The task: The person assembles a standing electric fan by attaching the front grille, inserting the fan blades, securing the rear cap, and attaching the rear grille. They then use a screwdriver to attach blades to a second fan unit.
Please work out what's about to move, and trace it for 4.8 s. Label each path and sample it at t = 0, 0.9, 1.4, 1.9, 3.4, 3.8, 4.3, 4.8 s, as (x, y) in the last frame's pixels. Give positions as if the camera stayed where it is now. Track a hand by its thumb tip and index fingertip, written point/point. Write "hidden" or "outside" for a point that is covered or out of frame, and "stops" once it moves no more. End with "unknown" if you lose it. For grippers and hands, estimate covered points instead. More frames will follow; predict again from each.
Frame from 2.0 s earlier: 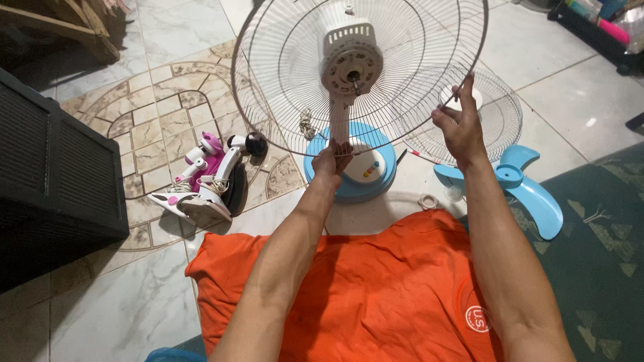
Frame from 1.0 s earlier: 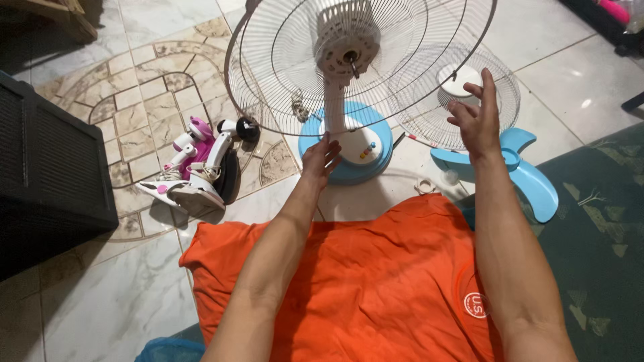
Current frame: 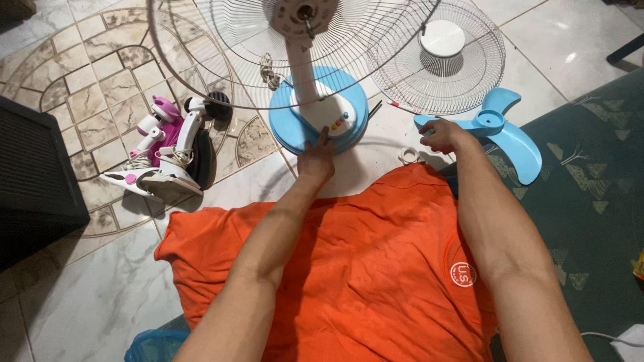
fan stand with blue base and motor: (305, 80) (302, 81) (298, 79) (316, 90) (265, 134) (263, 134) (259, 133) (257, 136)
white wire rear fan grille: (305, 14) (305, 14) (305, 14) (302, 13) (376, 81) (371, 90) (365, 93) (360, 93)
white plastic lock nut: (409, 156) (383, 130) (366, 114) (435, 90) hidden (486, 87) (401, 90) (418, 84)
left hand: (324, 162)/(331, 142) (323, 159)/(327, 144) (328, 122)/(332, 121) (302, 28)/(305, 45) (364, 73)/(365, 71) (367, 79)/(364, 76) (370, 85)/(358, 84) (359, 123)/(343, 83)
right hand: (422, 142)/(421, 134) (360, 155)/(363, 137) (369, 95)/(354, 104) (414, 83)/(435, 72) (492, 68)/(485, 66) (474, 85)/(472, 83) (407, 96)/(399, 80) (441, 75)/(444, 67)

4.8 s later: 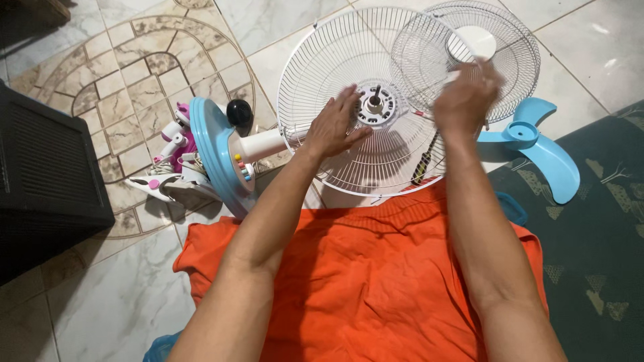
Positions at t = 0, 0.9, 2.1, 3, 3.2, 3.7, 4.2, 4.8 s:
white plastic lock nut: (436, 92) (469, 80) (371, 101) stops
right hand: (461, 82)/(464, 74) (462, 84)/(471, 73) (365, 114)/(372, 92) (408, 101)/(402, 81) (415, 98)/(403, 85) (409, 103)/(398, 97) (359, 115)/(380, 98) (369, 121)/(380, 95)

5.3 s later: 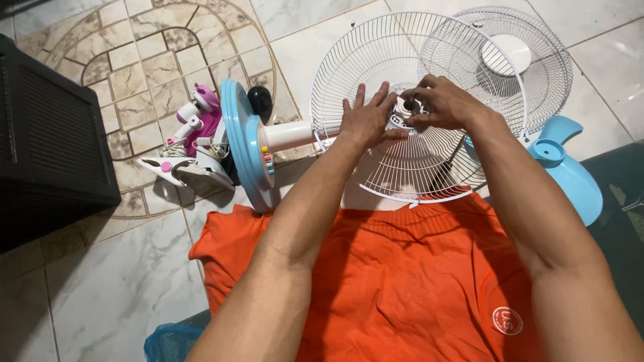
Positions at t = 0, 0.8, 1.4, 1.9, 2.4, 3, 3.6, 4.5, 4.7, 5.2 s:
blue three-blade fan propeller: (547, 153) (547, 153) (547, 153) (547, 153) (547, 153) (547, 153) (552, 155) (572, 137) (610, 112) (462, 55)
left hand: (406, 142)/(396, 93) (409, 144)/(397, 93) (407, 141)/(398, 91) (403, 148)/(392, 95) (404, 141)/(398, 94) (406, 139)/(395, 92) (445, 125)/(418, 87) (427, 136)/(414, 97) (428, 136)/(416, 97) (424, 137)/(407, 97)
right hand: (407, 126)/(403, 92) (403, 120)/(420, 108) (398, 120)/(428, 109) (400, 124)/(416, 113) (397, 107)/(426, 122) (396, 103)/(420, 126) (536, 139)/(539, 139) (561, 127)/(557, 133) (559, 118)/(590, 106) (440, 93)/(445, 95)

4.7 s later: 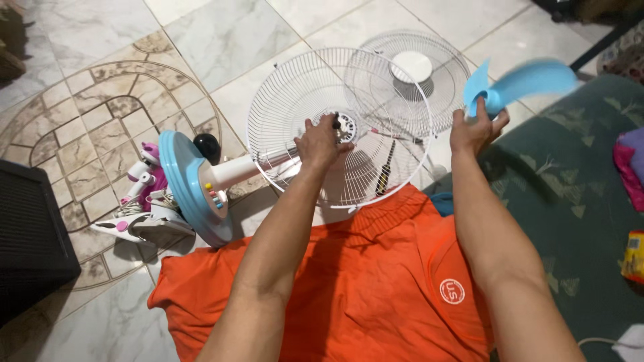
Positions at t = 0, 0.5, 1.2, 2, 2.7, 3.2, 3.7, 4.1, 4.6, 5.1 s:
blue three-blade fan propeller: (487, 102) (344, 78) (351, 96) (373, 84) (361, 91) (351, 99) (351, 99) (335, 102) (333, 107) (337, 110)
left hand: (352, 148)/(335, 116) (349, 149)/(327, 118) (351, 154)/(331, 118) (352, 155)/(334, 117) (354, 155)/(336, 114) (352, 154)/(334, 117) (353, 154)/(332, 117) (352, 151)/(333, 114) (352, 153)/(333, 117) (352, 150)/(330, 146)
right hand: (457, 113)/(477, 99) (346, 110)/(351, 111) (372, 104)/(365, 89) (386, 104)/(379, 85) (380, 103)/(373, 88) (365, 107)/(372, 100) (362, 114)/(368, 95) (339, 126)/(349, 101) (339, 132)/(347, 107) (341, 132)/(345, 112)

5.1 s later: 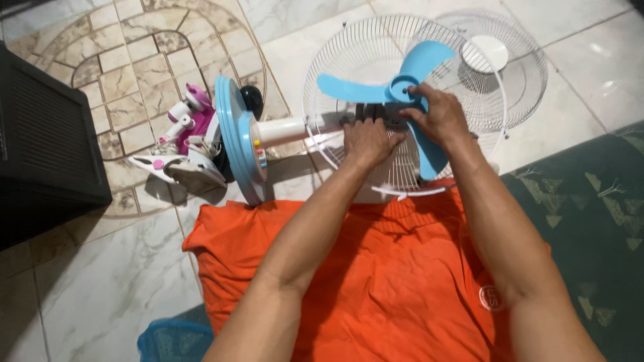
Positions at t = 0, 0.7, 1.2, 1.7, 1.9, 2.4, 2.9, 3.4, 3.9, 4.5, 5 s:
blue three-blade fan propeller: (404, 89) (397, 93) (399, 94) (399, 93) (400, 94) (400, 90) (468, 37) (458, 55) (456, 51) (409, 77) (417, 72)
left hand: (404, 135)/(379, 127) (401, 145)/(378, 119) (402, 142)/(374, 116) (402, 142)/(376, 120) (403, 141)/(375, 115) (402, 141)/(378, 119) (400, 142)/(388, 102) stops
right hand: (398, 114)/(407, 93) (413, 120)/(426, 90) (415, 110)/(418, 94) (414, 110)/(416, 97) (415, 108)/(417, 96) (417, 107)/(417, 92) (473, 65)/(459, 57) (468, 70)/(440, 75) (464, 70)/(436, 74) (426, 90)/(428, 77) (431, 86)/(428, 75)

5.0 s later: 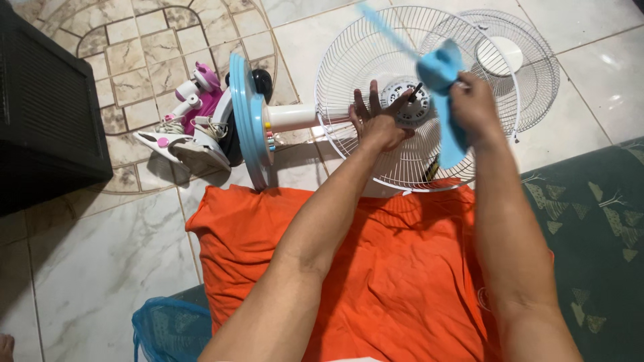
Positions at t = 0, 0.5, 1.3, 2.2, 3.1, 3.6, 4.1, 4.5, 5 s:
blue three-blade fan propeller: (439, 69) (471, 56) (437, 71) (467, 60) (438, 74) stops
right hand: (453, 85)/(450, 75) (488, 68)/(475, 61) (456, 83)/(450, 70) (478, 68)/(467, 85) (460, 81)/(448, 69) (454, 87)/(446, 76) (448, 90)/(441, 79) (453, 86)/(447, 71) (452, 83)/(446, 71)

